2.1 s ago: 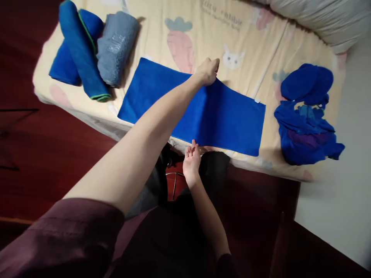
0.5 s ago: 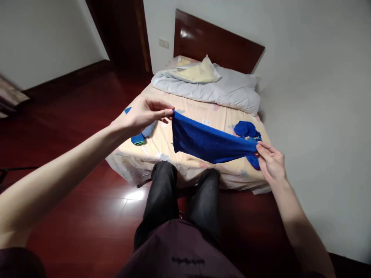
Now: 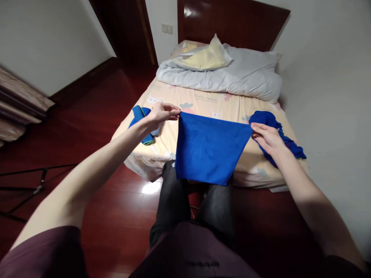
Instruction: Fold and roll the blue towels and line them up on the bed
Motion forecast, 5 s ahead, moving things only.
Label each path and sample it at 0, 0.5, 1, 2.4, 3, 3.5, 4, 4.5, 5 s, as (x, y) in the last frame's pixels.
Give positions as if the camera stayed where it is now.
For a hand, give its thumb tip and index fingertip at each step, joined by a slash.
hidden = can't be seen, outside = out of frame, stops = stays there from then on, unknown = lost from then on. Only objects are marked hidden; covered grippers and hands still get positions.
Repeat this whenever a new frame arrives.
blue towel: (209, 147) (208, 115) (203, 137) (202, 140) (202, 140) (202, 139) (201, 139) (202, 135) (202, 135)
left hand: (184, 112)/(179, 111) (182, 109)/(179, 106) (181, 149)/(180, 146) (185, 147)/(180, 146) (189, 124)/(188, 122) (189, 119)/(187, 119) (190, 122)/(187, 119) (199, 126)/(196, 119) (198, 147)/(197, 139)
right hand: (248, 126)/(251, 124) (236, 127)/(238, 127) (217, 155)/(222, 155) (217, 152)/(224, 152) (216, 128)/(220, 128) (219, 124)/(220, 125) (217, 125)/(219, 123) (209, 127)/(212, 123) (203, 147)/(206, 138)

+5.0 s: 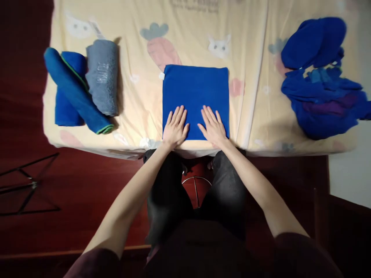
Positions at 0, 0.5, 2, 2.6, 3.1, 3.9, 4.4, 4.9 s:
blue towel: (196, 100) (196, 108) (198, 113) (199, 122) stops
left hand: (191, 124)/(188, 108) (167, 146)/(164, 133) (166, 136)/(166, 134) (166, 139)/(167, 140) (166, 138)/(165, 138) (170, 148)/(176, 137) (165, 148)/(170, 140) (164, 139)/(164, 136)
right hand: (200, 123)/(203, 105) (228, 144)/(231, 132) (229, 137)/(228, 133) (229, 137)/(228, 138) (229, 136)/(228, 137) (226, 146)/(219, 137) (232, 145)/(227, 137) (230, 137)/(230, 133)

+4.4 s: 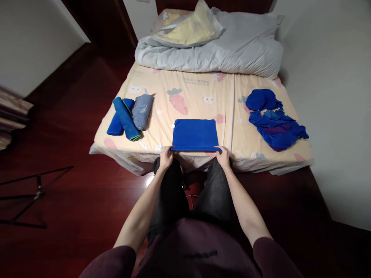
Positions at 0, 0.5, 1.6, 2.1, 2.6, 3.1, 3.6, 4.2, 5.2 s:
left hand: (172, 152)/(175, 147) (172, 146)/(172, 145) (172, 146)/(172, 146) (179, 154)/(180, 145) (174, 152)/(179, 143) (173, 147)/(173, 143) (172, 144)/(172, 143) (171, 143)/(172, 143) (178, 152)/(179, 144)
right hand: (218, 152)/(214, 147) (217, 146)/(217, 145) (216, 147)/(216, 145) (210, 153)/(209, 147) (215, 151)/(210, 144) (215, 147)/(216, 144) (215, 145)/(215, 145) (215, 146)/(215, 145) (209, 152)/(208, 146)

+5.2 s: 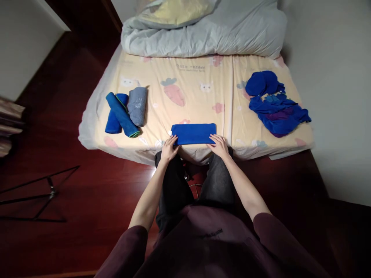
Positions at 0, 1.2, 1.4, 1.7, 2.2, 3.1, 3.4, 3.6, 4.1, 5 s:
blue towel: (194, 134) (193, 138) (192, 140) (192, 140) (192, 140) (199, 139) (189, 136) (174, 133) (116, 111) (111, 107)
left hand: (179, 146)/(179, 137) (170, 138)/(170, 136) (169, 137)/(171, 137) (168, 137)/(171, 138) (168, 151)/(169, 148) (183, 132)/(183, 134) (174, 125)/(173, 126) (175, 119)/(173, 118) (142, 109)/(142, 102) (135, 111)/(131, 101)
right hand: (209, 143)/(208, 137) (216, 135)/(216, 133) (216, 135)/(214, 136) (215, 136)/(214, 137) (216, 135)/(216, 137) (217, 138)/(217, 140) (216, 140)/(217, 142) (216, 142)/(219, 138) (152, 129)/(155, 118) (141, 125)/(146, 118)

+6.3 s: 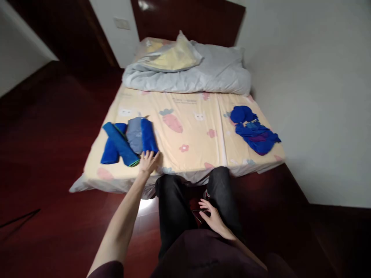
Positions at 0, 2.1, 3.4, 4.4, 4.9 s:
blue towel: (259, 139) (280, 123) (222, 206) (192, 241) (193, 213)
right hand: (200, 212)/(199, 200) (308, 121)/(312, 106) (232, 203)/(226, 200) (256, 256)/(254, 240) (266, 188)/(266, 188)

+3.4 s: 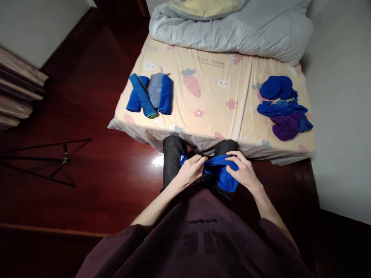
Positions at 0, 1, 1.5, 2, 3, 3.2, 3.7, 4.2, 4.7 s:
blue towel: (219, 168) (184, 181) (191, 163) (212, 144) (218, 142) (224, 121) (224, 100) (215, 118) (213, 120)
left hand: (200, 164)/(208, 162) (127, 170)/(122, 173) (116, 150)/(122, 152) (123, 109)/(127, 110) (149, 106)/(153, 109) (160, 83)/(163, 87) (168, 105)/(173, 102) (171, 129)/(175, 127) (179, 114)/(179, 108)
right hand: (228, 165)/(223, 161) (236, 210)/(239, 201) (271, 163)/(272, 165) (303, 148)/(309, 151) (297, 131)/(301, 132) (302, 112)/(306, 111) (280, 121)/(278, 119) (260, 141)/(257, 140) (262, 134)/(261, 127)

